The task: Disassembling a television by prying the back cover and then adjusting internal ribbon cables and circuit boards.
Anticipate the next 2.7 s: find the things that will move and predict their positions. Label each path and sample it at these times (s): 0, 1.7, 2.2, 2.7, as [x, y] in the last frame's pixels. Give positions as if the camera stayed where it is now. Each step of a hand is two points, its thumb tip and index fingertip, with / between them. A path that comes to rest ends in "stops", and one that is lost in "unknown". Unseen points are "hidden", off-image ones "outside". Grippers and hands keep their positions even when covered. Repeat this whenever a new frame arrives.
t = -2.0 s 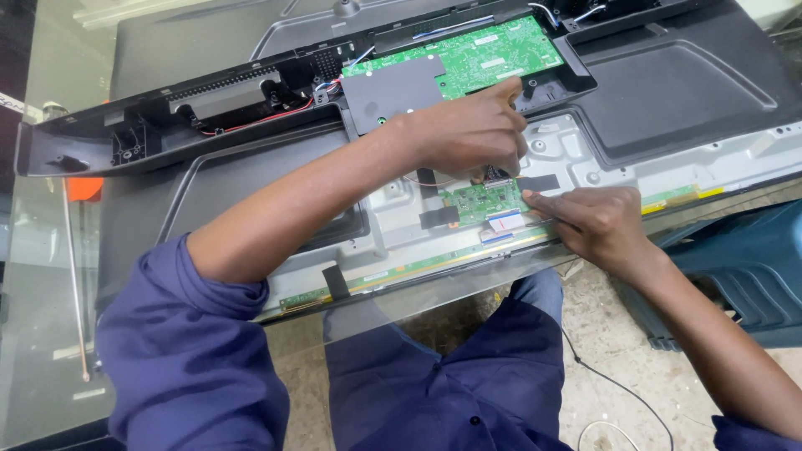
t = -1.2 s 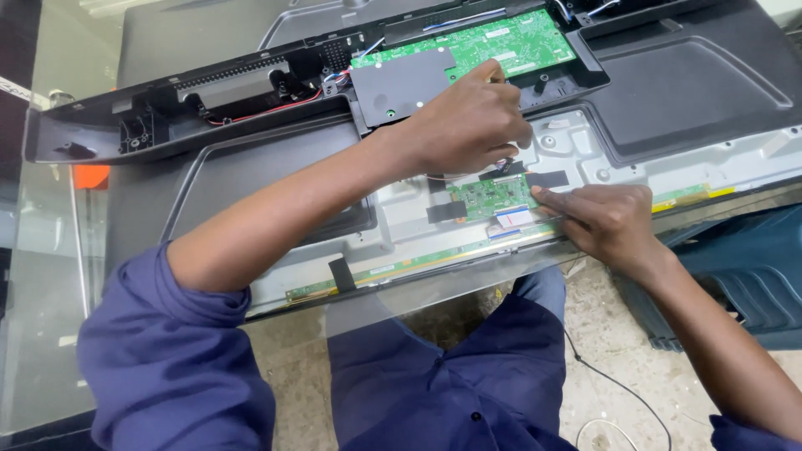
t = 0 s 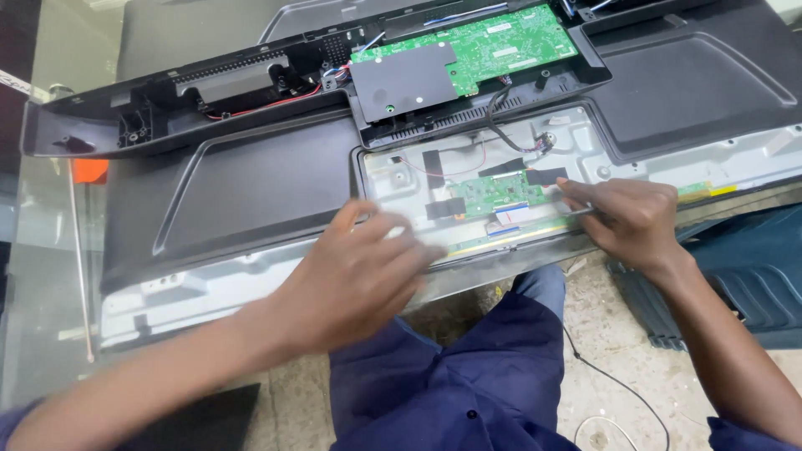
black tweezers: [580, 210] [536, 205] [530, 215] [612, 297]
right hand: [576, 194]/[563, 183] [521, 184]/[516, 181] [519, 191]/[513, 182] [605, 272]/[595, 252]

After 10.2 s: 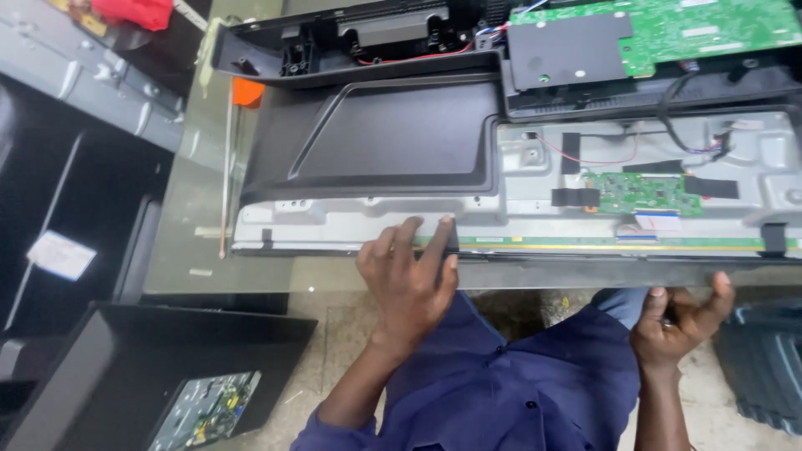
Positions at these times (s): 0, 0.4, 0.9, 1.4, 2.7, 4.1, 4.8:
black tweezers: [668, 322] [665, 319] [668, 318] [668, 318] [656, 269] [587, 248] [592, 247]
right hand: [662, 289]/[720, 278] [659, 290]/[716, 275] [661, 290]/[715, 276] [662, 290]/[717, 276] [685, 264]/[651, 243] [642, 231]/[652, 248] [643, 241]/[653, 243]

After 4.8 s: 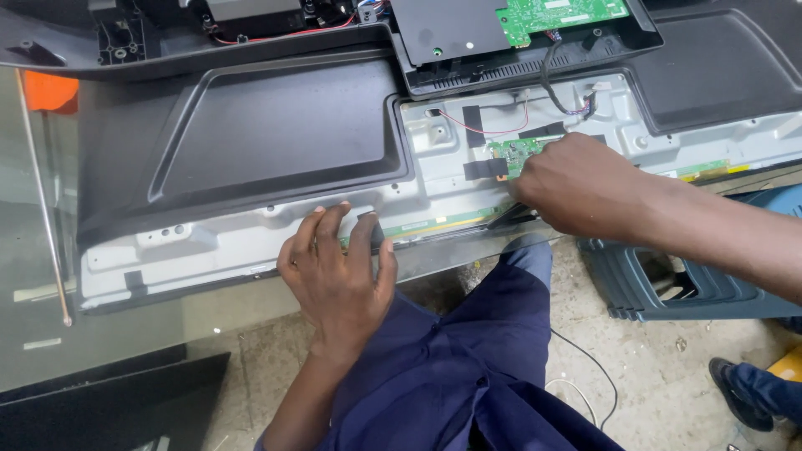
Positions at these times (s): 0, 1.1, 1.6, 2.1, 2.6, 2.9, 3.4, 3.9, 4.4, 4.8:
black tweezers: [508, 213] [507, 210] [507, 215] [510, 218] [632, 182] [637, 192] [616, 179] [606, 179] [605, 178] [599, 180]
right hand: [549, 199]/[556, 200] [537, 174]/[544, 192] [539, 181]/[544, 196] [554, 205]/[553, 204] [594, 190]/[596, 184] [597, 210]/[589, 207] [574, 206]/[564, 197] [556, 208]/[556, 200] stops

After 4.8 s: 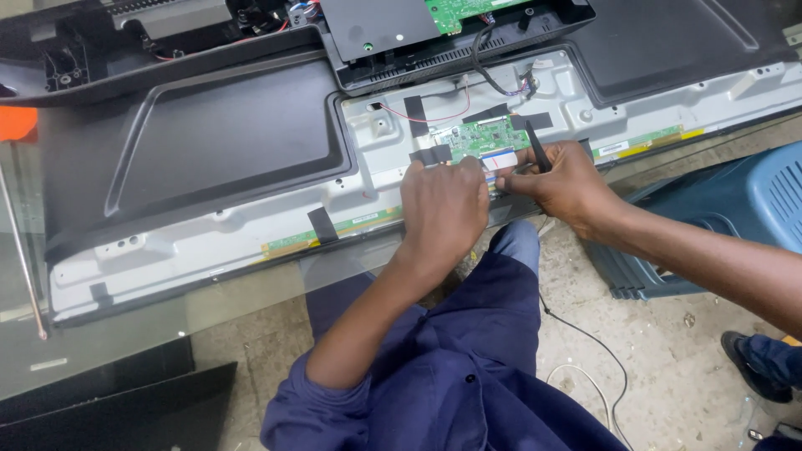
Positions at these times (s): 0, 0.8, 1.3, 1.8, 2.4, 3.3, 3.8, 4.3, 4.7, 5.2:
black tweezers: [538, 149] [534, 150] [539, 149] [507, 174] [461, 197] [464, 195] [459, 197] [457, 197] [463, 196] [538, 182]
left hand: [477, 183]/[469, 190] [472, 184]/[466, 192] [473, 185]/[467, 193] [447, 205]/[439, 218] [395, 219]/[397, 229] [393, 215]/[396, 228] [390, 214]/[397, 222] [391, 212]/[398, 218] [393, 212]/[399, 219] [413, 215]/[411, 218]
right hand: [495, 180]/[500, 176] [492, 182]/[498, 178] [495, 183]/[500, 176] [503, 189]/[512, 182] [481, 162]/[485, 179] [481, 165]/[470, 179] [479, 163]/[475, 180] [478, 165]/[466, 177] [480, 172]/[463, 176] [499, 165]/[512, 155]

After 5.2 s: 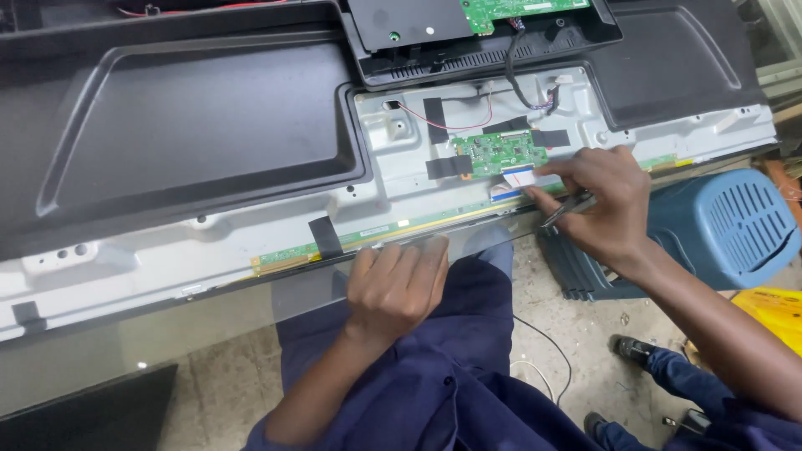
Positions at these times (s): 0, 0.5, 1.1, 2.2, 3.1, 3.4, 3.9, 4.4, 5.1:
black tweezers: [566, 208] [536, 222] [534, 219] [543, 210] [569, 294] [586, 281] [484, 339] [280, 297] outside
left hand: [446, 239]/[440, 242] [449, 236]/[445, 239] [477, 226]/[481, 204] [468, 215]/[481, 199] [433, 310]/[442, 297] [359, 306]/[374, 300] [471, 372]/[468, 330] outside/[230, 448] outside
right hand: [526, 186]/[540, 177] [520, 178]/[538, 187] [511, 183]/[529, 183] [533, 171]/[547, 177] [542, 268]/[537, 271] [559, 250]/[550, 248] [463, 334]/[460, 324] [441, 350]/[438, 299] [444, 329]/[437, 307]

